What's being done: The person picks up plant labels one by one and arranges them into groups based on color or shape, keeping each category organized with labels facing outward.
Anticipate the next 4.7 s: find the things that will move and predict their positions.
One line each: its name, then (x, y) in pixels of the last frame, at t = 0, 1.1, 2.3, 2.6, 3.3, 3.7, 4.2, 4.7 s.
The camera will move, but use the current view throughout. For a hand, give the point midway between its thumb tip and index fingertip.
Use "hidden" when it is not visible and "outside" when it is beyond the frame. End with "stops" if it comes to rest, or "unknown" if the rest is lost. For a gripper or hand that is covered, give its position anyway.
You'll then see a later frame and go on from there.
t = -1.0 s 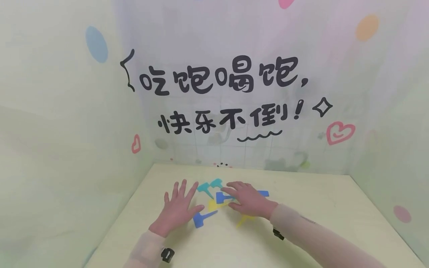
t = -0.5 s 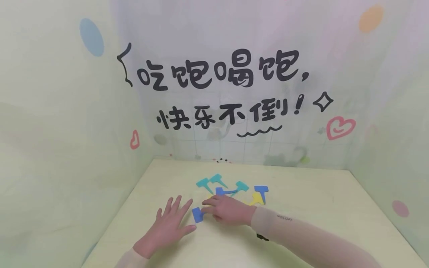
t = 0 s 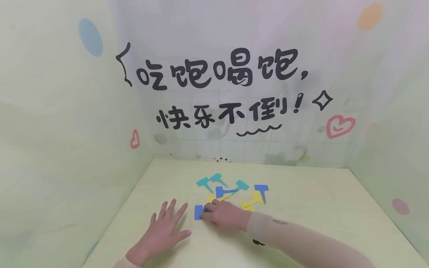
blue T-shaped plant label: (200, 213) (197, 211) (200, 210) (200, 212) (189, 207) (175, 209) (168, 214) (171, 213)
right hand: (199, 218) (195, 215) (195, 208) (197, 206) (185, 200) (172, 202) (167, 207) (184, 196)

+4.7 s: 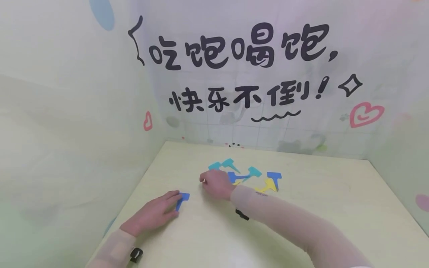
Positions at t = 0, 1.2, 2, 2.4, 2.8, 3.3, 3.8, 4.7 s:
blue T-shaped plant label: (233, 177) (231, 177) (230, 175) (231, 175) (231, 175) (233, 177) (240, 175) (218, 176)
right hand: (196, 182) (225, 179) (228, 178) (226, 176) (225, 177) (226, 178) (235, 172) (214, 174)

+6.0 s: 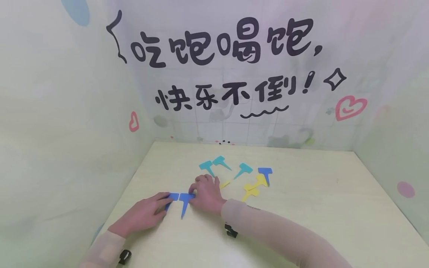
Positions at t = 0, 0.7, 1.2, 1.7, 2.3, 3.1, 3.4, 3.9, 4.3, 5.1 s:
left hand: (164, 204) (166, 202) (177, 203) (181, 204) stops
right hand: (184, 197) (185, 189) (218, 172) (249, 167) (261, 173) (264, 172) (263, 172) (265, 175) (267, 173) (257, 170)

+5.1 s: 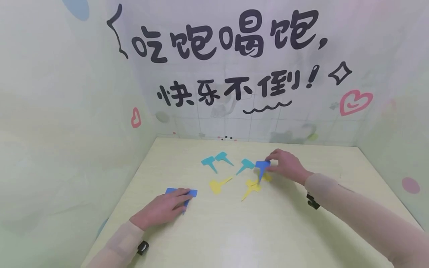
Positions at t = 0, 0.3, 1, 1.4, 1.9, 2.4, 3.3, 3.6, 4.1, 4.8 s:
blue T-shaped plant label: (263, 167) (244, 173) (217, 184) (209, 193) (205, 196) stops
left hand: (184, 201) (182, 200) (183, 200) (183, 200) (183, 200) (184, 200) (200, 202) stops
right hand: (260, 166) (240, 171) (214, 183) (206, 190) (202, 193) (201, 193) (212, 187) (214, 188) (215, 187) (215, 183)

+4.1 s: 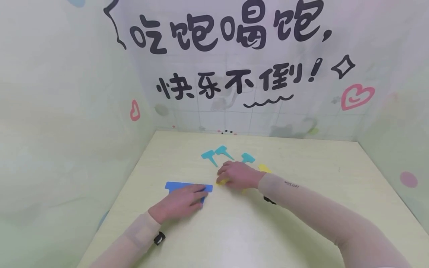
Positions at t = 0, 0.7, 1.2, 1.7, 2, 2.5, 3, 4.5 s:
left hand: (200, 198) (200, 199) (200, 198) (199, 197) (199, 198) (199, 197) (200, 197) (210, 193)
right hand: (215, 182) (216, 178) (219, 183) (221, 180) (223, 179) (225, 180) (219, 187) (241, 181)

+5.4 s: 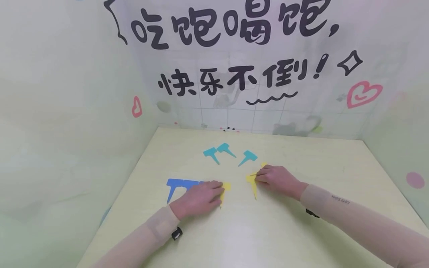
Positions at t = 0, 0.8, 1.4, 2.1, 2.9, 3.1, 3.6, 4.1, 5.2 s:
yellow T-shaped plant label: (253, 180) (253, 181) (256, 182) (251, 180) (238, 189) stops
yellow T-shaped plant label: (264, 165) (264, 165) (264, 165) (264, 165) (264, 165) (264, 165) (258, 172) (265, 168) (264, 171)
left hand: (217, 195) (219, 196) (218, 196) (218, 194) (218, 196) (218, 197) (223, 194) (232, 196) (235, 195)
right hand: (251, 182) (247, 185) (253, 181) (247, 180) (234, 188) (234, 188) (248, 174) (260, 170) (256, 172)

